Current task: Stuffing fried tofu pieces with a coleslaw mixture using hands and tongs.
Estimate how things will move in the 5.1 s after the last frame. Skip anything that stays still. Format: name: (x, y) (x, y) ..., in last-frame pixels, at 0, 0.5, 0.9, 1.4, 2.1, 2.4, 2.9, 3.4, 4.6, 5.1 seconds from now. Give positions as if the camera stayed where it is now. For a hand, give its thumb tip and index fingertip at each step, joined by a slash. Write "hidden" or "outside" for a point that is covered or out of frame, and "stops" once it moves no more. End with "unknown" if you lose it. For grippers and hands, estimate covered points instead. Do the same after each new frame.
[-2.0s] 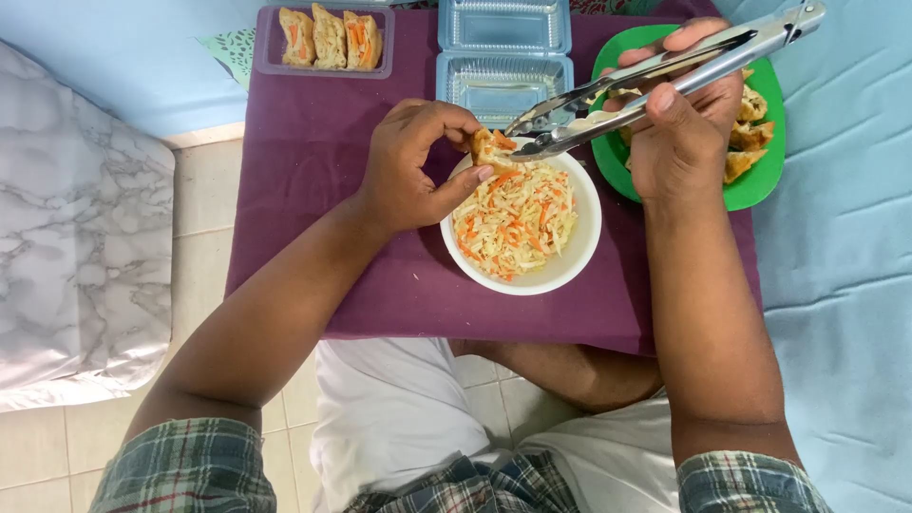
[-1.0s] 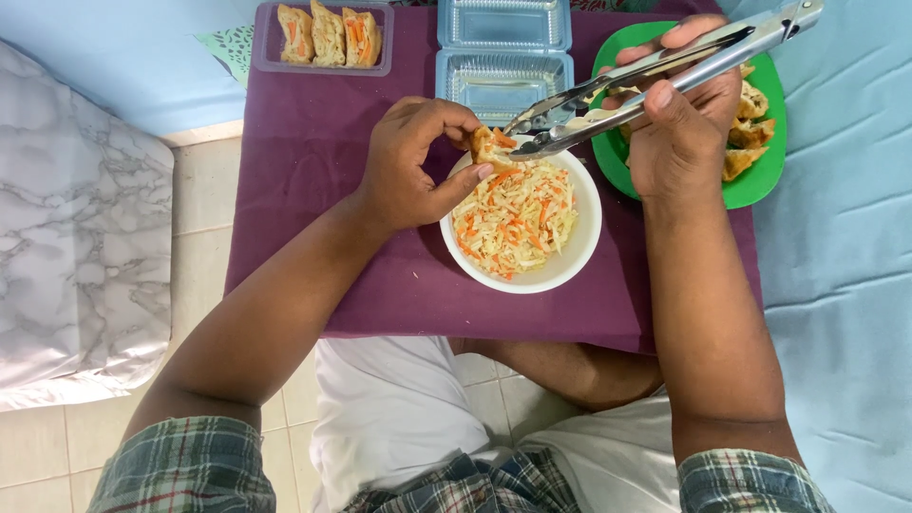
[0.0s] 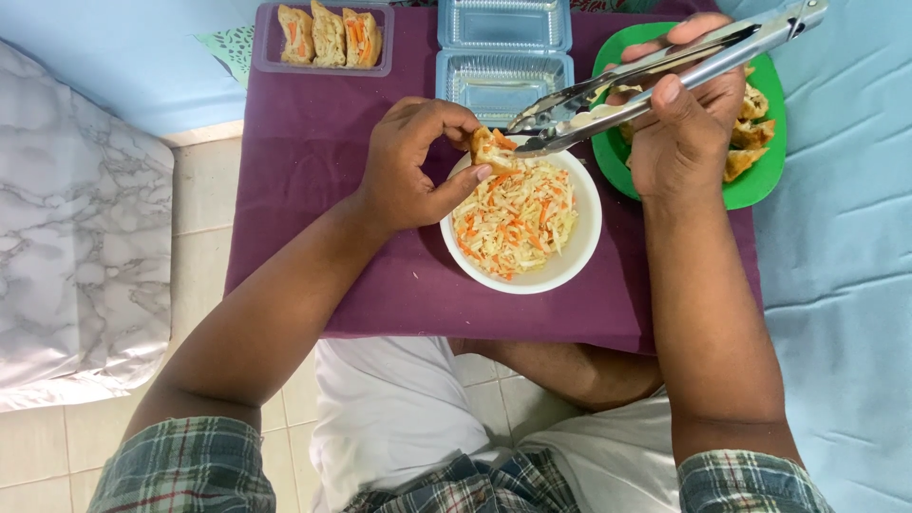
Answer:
metal tongs: (674, 78) (673, 78) (675, 71) (660, 73) (664, 81) (661, 83) (663, 86) (658, 89) (665, 82) (664, 82)
right hand: (662, 89)/(689, 36) (669, 84)/(690, 28) (657, 78)/(689, 29) (632, 93)/(675, 41) (630, 107)/(674, 54) (627, 111)/(671, 56) (633, 110)/(672, 57) (625, 113)/(664, 60) (645, 95)/(682, 45) (645, 97)/(683, 46)

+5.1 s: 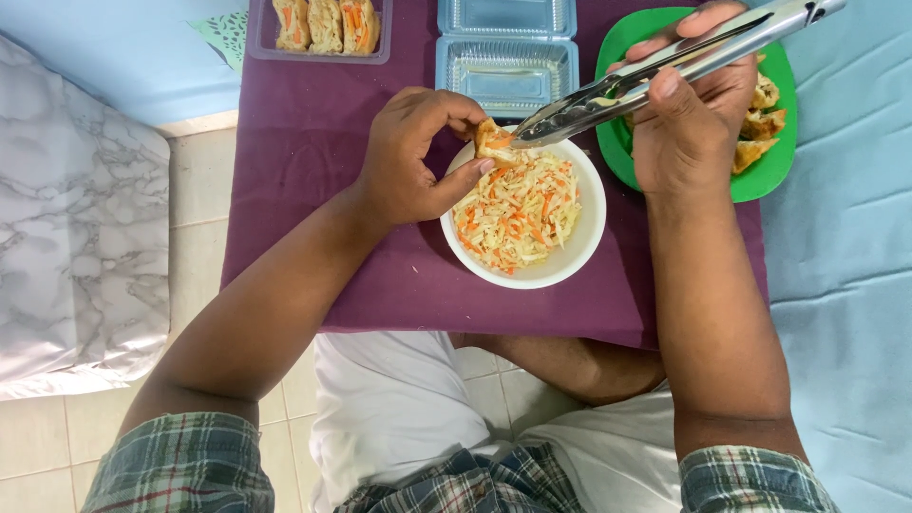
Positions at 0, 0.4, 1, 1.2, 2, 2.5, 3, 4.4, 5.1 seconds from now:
metal tongs: (678, 66) (679, 64) (678, 66) (690, 60) (697, 61) (688, 66) (681, 68) (675, 68) (673, 69)
right hand: (659, 81)/(699, 27) (659, 81)/(703, 25) (654, 82)/(698, 28) (685, 70)/(717, 23) (686, 70)/(728, 15) (667, 81)/(710, 23) (676, 84)/(710, 17) (651, 86)/(694, 22) (653, 88)/(691, 24)

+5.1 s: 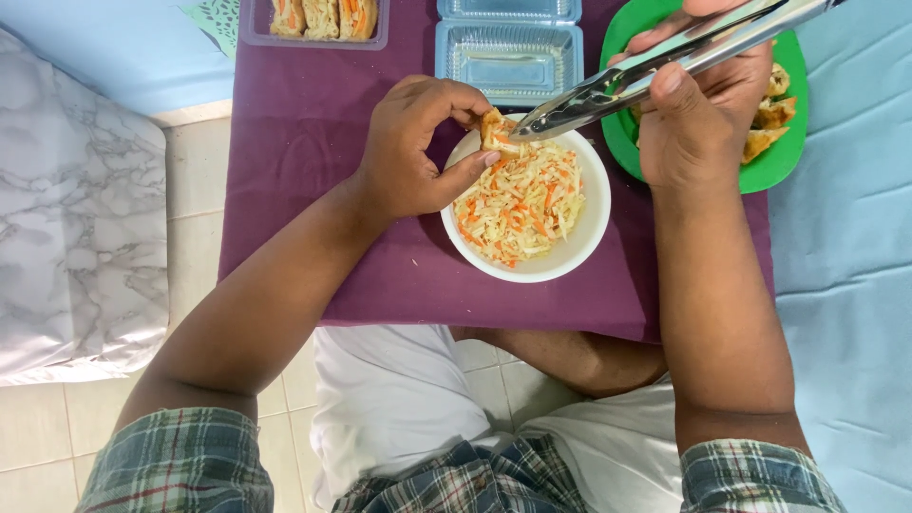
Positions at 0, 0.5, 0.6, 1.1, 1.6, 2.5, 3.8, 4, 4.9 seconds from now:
metal tongs: (683, 57) (681, 64) (682, 65) (688, 69) (692, 58) (828, 166) (717, 41) (720, 45) (749, 39)
stuffed fried tofu piece: (499, 134) (497, 133) (496, 132) (498, 130) (497, 122) (487, 105) (496, 146) (500, 152) (545, 207)
left hand: (493, 158)/(485, 116) (494, 155)/(484, 117) (493, 156)/(484, 115) (496, 150)/(482, 108) (491, 140)/(479, 99) (478, 123)/(461, 83) (487, 160)/(473, 123) (488, 163)/(481, 130) (539, 238)/(516, 191)
right hand: (662, 77)/(702, 10) (643, 84)/(697, 19) (641, 87)/(694, 20) (630, 94)/(689, 36) (672, 74)/(706, 3) (701, 174)/outside (678, 173)/(652, 63) (642, 172)/(668, 41) (550, 226)/(573, 172)

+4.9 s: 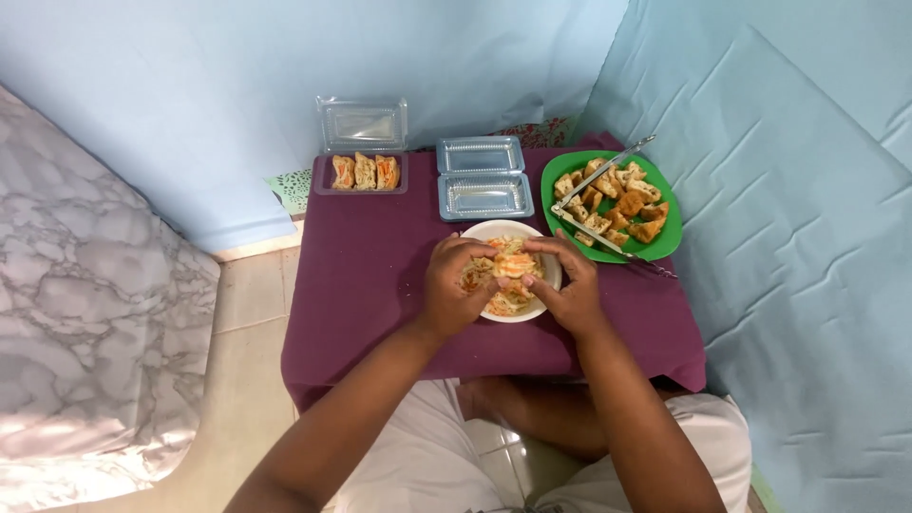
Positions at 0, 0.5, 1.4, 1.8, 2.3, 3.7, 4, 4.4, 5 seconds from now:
stuffed fried tofu piece: (513, 264) (515, 269) (515, 265) (515, 265) (509, 248) (506, 237) stops
left hand: (511, 279)/(495, 253) (509, 278)/(495, 257) (509, 277)/(501, 257) (512, 278)/(501, 257) (507, 256)/(493, 232) (503, 246)/(485, 228) stops
right hand: (519, 277)/(528, 245) (517, 286)/(522, 256) (520, 283)/(529, 259) (519, 284)/(526, 258) (514, 269)/(522, 238) (523, 251)/(515, 222) stops

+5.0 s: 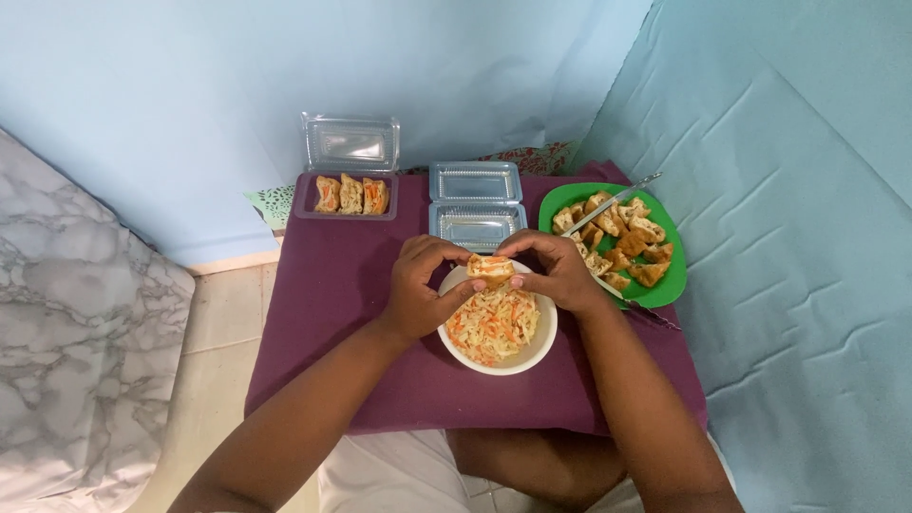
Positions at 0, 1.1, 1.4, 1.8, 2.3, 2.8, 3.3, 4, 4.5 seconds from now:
left hand: (484, 279)/(469, 255) (483, 275)/(467, 255) (484, 277)/(466, 254) (480, 273)/(464, 251) (478, 271)/(462, 249) (479, 276)/(465, 252) (488, 274)/(475, 246) (475, 262)/(462, 247) (478, 265)/(464, 248)
right hand: (507, 285)/(502, 259) (507, 285)/(502, 258) (508, 286)/(500, 257) (504, 284)/(498, 257) (486, 286)/(489, 258) (491, 285)/(497, 258) (497, 280)/(505, 255) (493, 276)/(504, 251) (490, 271)/(507, 249)

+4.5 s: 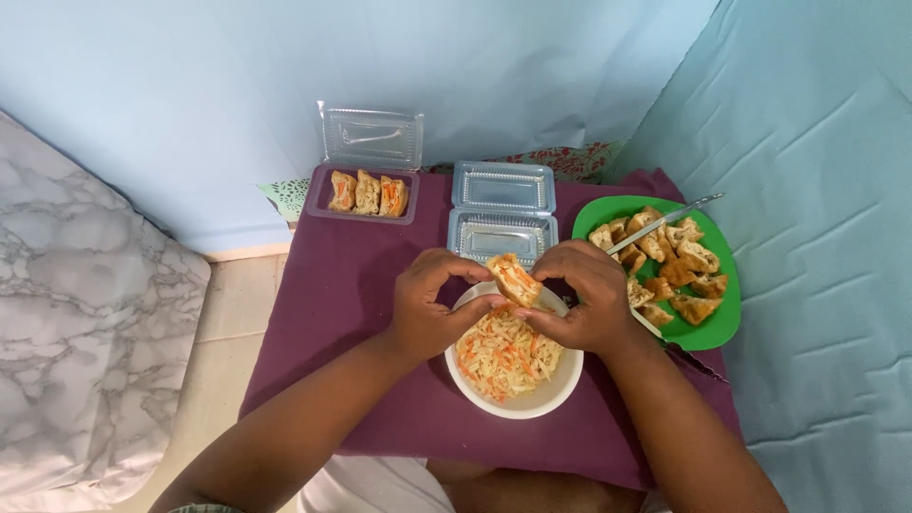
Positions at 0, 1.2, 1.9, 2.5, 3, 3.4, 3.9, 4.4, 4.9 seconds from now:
stuffed fried tofu piece: (514, 281) (535, 345) outside outside outside outside hidden hidden outside
left hand: (500, 295)/(484, 275) (518, 371)/(503, 327) outside outside outside unknown
right hand: (513, 305)/(536, 279) (535, 365)/(552, 344) outside outside outside outside unknown

